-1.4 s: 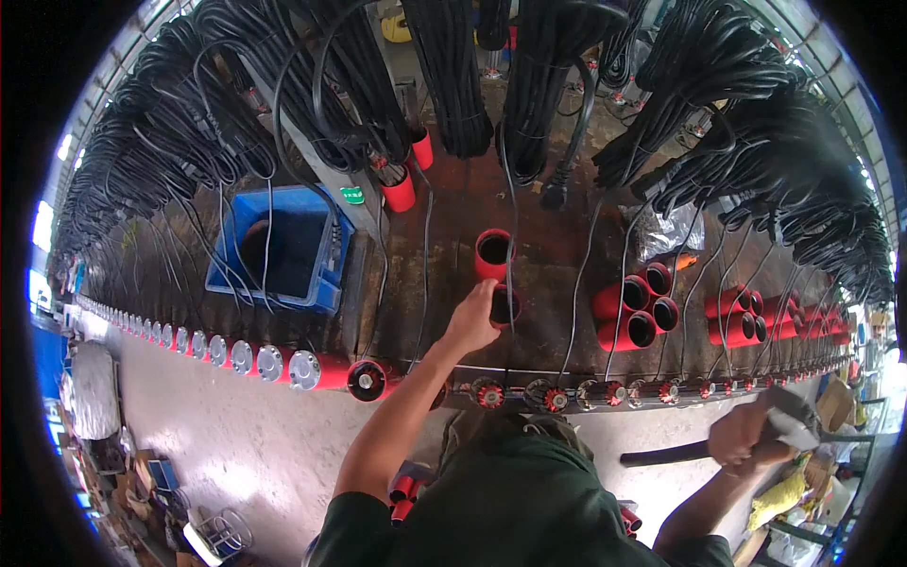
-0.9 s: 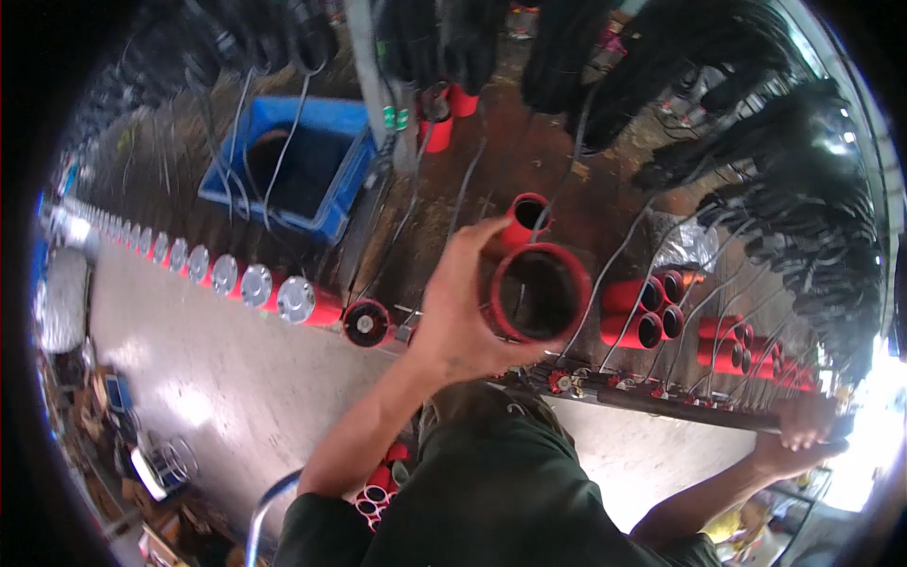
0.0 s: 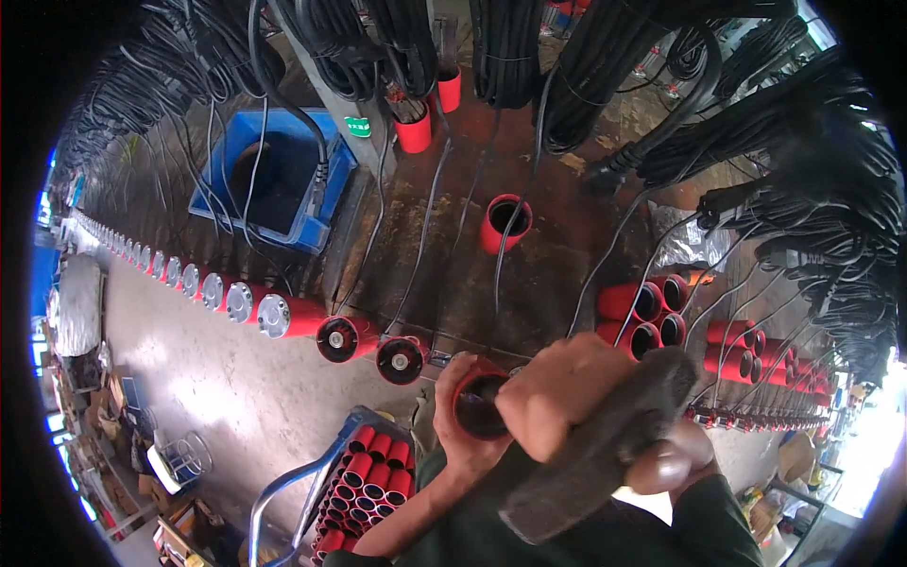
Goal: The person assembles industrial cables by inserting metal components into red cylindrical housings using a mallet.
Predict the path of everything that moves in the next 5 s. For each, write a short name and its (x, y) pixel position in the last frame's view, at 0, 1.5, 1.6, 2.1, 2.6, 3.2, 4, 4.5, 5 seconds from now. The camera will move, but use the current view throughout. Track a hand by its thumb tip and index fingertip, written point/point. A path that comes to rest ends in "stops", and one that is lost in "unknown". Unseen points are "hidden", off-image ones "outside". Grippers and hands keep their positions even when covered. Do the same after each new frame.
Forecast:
steel hammer with dark handle: (602, 442) (495, 447) (490, 448) (525, 424) (775, 444) (727, 528) (827, 384) (799, 368) (687, 440)
red cylindrical housing: (479, 404) (470, 385) stops
red cylindrical housing: (505, 224) (505, 224) (505, 224) (505, 224) (505, 224) (489, 246) (586, 414) (608, 433) (571, 419)
left hand: (527, 408)/(465, 358) (485, 389)/(452, 362) (487, 389)/(456, 362) (497, 385)/(455, 355) (465, 366)/(466, 353) (493, 268)/(482, 213) (608, 436)/(573, 383) (629, 434)/(595, 397) (601, 417)/(565, 380)
right hand: (637, 505)/(581, 459) (508, 542)/(474, 448) (503, 537)/(476, 447) (546, 456)/(504, 424) (805, 484)/(762, 444) outside/(725, 531) (873, 401)/(871, 357) (889, 368)/(881, 289) (661, 494)/(643, 433)

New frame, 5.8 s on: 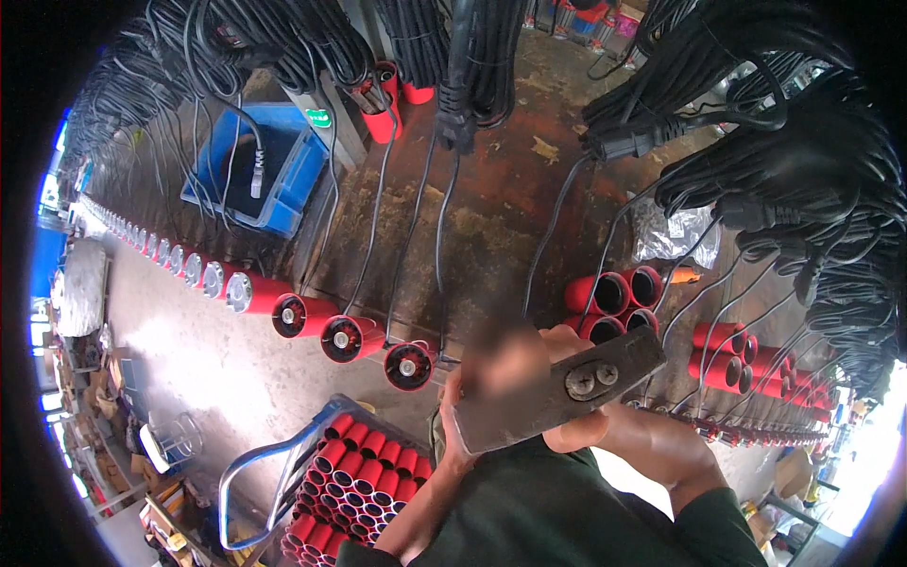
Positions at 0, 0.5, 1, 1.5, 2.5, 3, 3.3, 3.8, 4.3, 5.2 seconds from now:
steel hammer with dark handle: (564, 388) (563, 374) (604, 408) (558, 432) (743, 433) (747, 451) (761, 454) (762, 448) (814, 409) (680, 444)
red cylindrical housing: (465, 394) (474, 388) (482, 384) (469, 387) (477, 386) stops
red cylindrical housing: (598, 332) (598, 332) (598, 332) (598, 332) (598, 332) (598, 332) (595, 333) (637, 385) (641, 418) hidden
left hand: (501, 397)/(476, 365) (500, 396)/(476, 365) (500, 392)/(472, 360) (498, 393)/(474, 360) (448, 386)/(451, 375) (450, 387)/(445, 373) (601, 354)/(578, 329) (631, 427)/(637, 335) (650, 440)/(634, 391) unknown
right hand: (511, 428)/(507, 396) (496, 416)/(509, 394) (636, 476)/(553, 395) (555, 513)/(505, 411) (808, 456)/(767, 438) (806, 464)/(779, 451) (816, 470)/(790, 455) (827, 450)/(801, 445) (885, 391)/(866, 398) (700, 506)/(649, 442)

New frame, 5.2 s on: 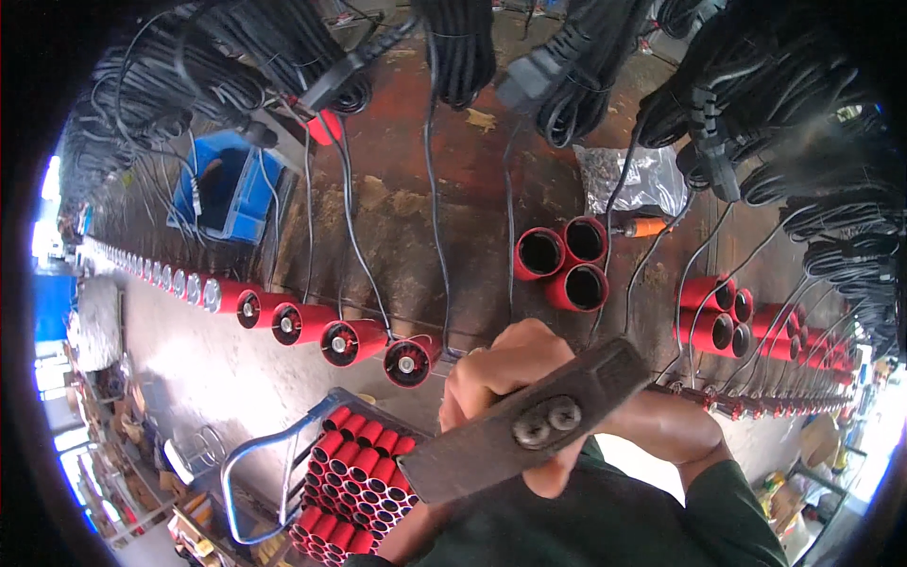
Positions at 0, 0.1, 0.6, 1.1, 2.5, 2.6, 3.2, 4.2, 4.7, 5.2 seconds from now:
steel hammer with dark handle: (527, 422) (529, 406) (544, 391) (548, 390) (803, 450) (809, 446) (795, 394) (665, 414) (663, 400) (690, 379)
red cylindrical housing: (539, 254) (539, 254) (539, 254) (539, 254) (563, 320) (555, 336) (652, 408) (568, 394) (557, 396) (543, 383)
right hand: (535, 520)/(501, 416) (547, 514)/(498, 407) (567, 502)/(508, 396) (521, 503)/(494, 391) (794, 420)/(756, 433) (810, 426)/(768, 436) (878, 354)/(850, 388) (632, 442)/(624, 411) (616, 427)/(607, 405) (628, 427)/(643, 401)

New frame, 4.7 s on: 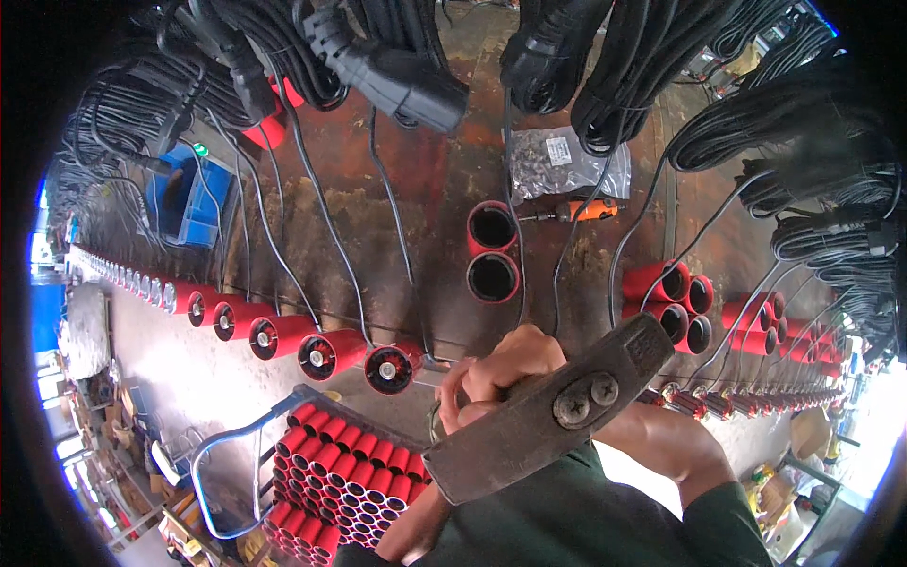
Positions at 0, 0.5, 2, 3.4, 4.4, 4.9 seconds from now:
steel hammer with dark handle: (550, 410) (573, 387) (811, 397) (664, 452) (774, 454) (794, 437)
red cylindrical housing: (492, 276) (492, 276) (645, 419) (550, 396) (559, 402) (559, 402)
red cylindrical housing: (492, 227) (492, 227) (492, 227) (492, 227) (489, 230) (548, 313)
left hand: (502, 399)/(464, 362) (497, 396)/(470, 361) (650, 442)/(624, 390) (578, 404)/(539, 369) (505, 258)/(464, 214) (555, 349)/(492, 254)
right hand: (487, 436)/(473, 409) (481, 439)/(508, 410) unknown

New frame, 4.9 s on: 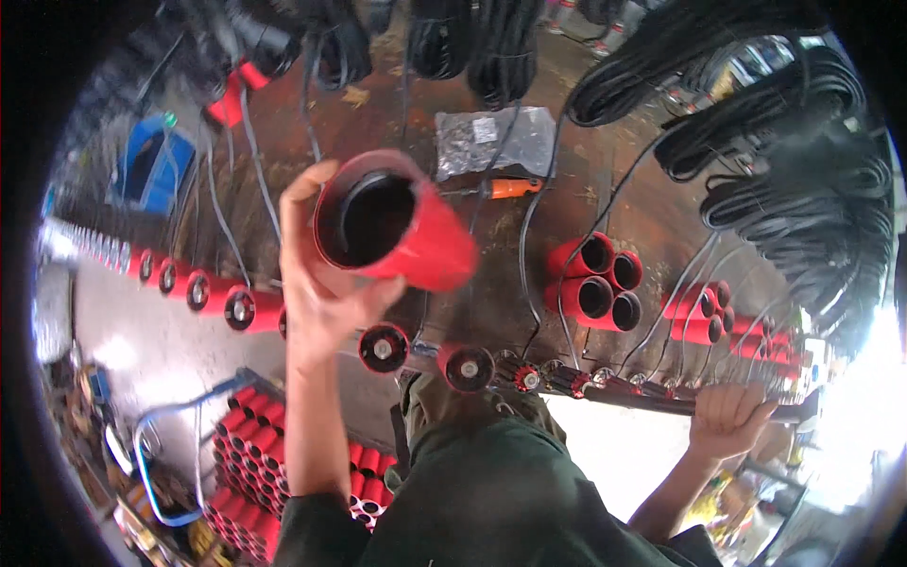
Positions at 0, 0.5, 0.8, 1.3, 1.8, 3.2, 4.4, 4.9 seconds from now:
steel hammer with dark handle: (737, 410) (773, 361) (776, 377) (635, 400) (631, 400) (769, 397) (812, 381) (777, 379)
red cylindrical housing: (393, 224) (623, 417) (589, 412) (552, 393) (522, 377) hidden (522, 379) (522, 379)
red cylindrical housing: (582, 298) (582, 298) (582, 298) (582, 298) (582, 298) (582, 298) (663, 393) (620, 404)
left hand: (418, 276)/(359, 183) (625, 437)/(605, 386) (603, 414)/(582, 376) (566, 403)/(529, 365) (566, 393)/(519, 352) (571, 331)/(558, 300) (663, 414)/(657, 367) (639, 411)/(615, 375)
right hand: (780, 401)/(742, 421) (856, 332)/(828, 352) (817, 387)/(780, 397) (595, 431)/(596, 403) (589, 429)/(591, 397) (766, 394)/(741, 403) (866, 379)/(847, 391) (735, 426)/(726, 406)

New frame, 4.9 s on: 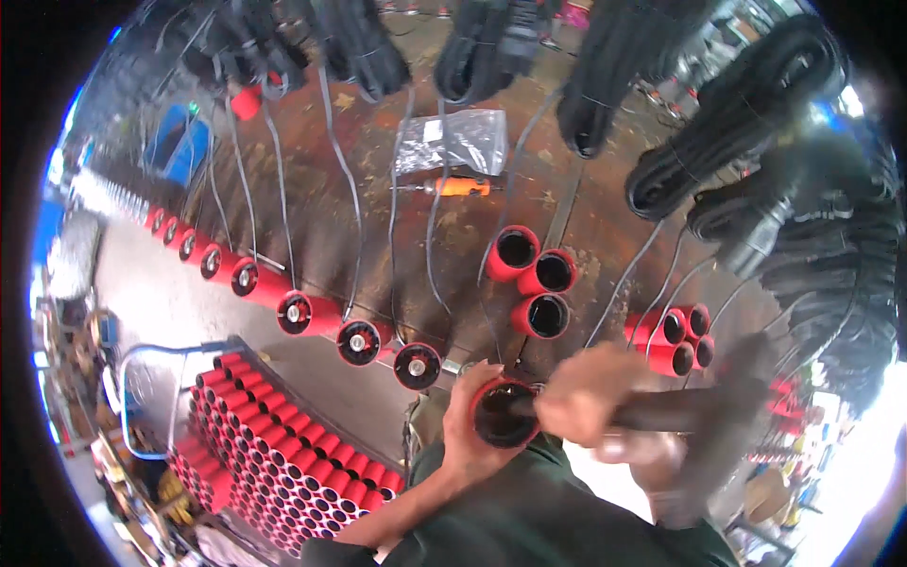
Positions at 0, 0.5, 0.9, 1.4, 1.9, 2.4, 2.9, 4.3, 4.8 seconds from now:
steel hammer with dark handle: (694, 418) (556, 392) (559, 402) (547, 401) (604, 400) (751, 472) (772, 438) (748, 469) (723, 508)
red cylindrical housing: (505, 412) hidden hidden hidden (477, 386) (501, 393) stops
left hand: (532, 429)/(498, 375) (506, 399)/(488, 366) (505, 404)/(492, 362) (497, 402)/(485, 370) (497, 404)/(483, 358) (519, 405)/(517, 349) (559, 349)/(551, 299) (614, 494)/(610, 462) (643, 498)/(633, 456)
right hand: (591, 469)/(604, 440) (496, 411)/(488, 394) (487, 404)/(511, 386) (484, 424)/(472, 383) (520, 406)/(557, 402) (749, 475)/(718, 464) (780, 445)/(750, 435) (752, 499)/(732, 495) (716, 537)/(697, 517)

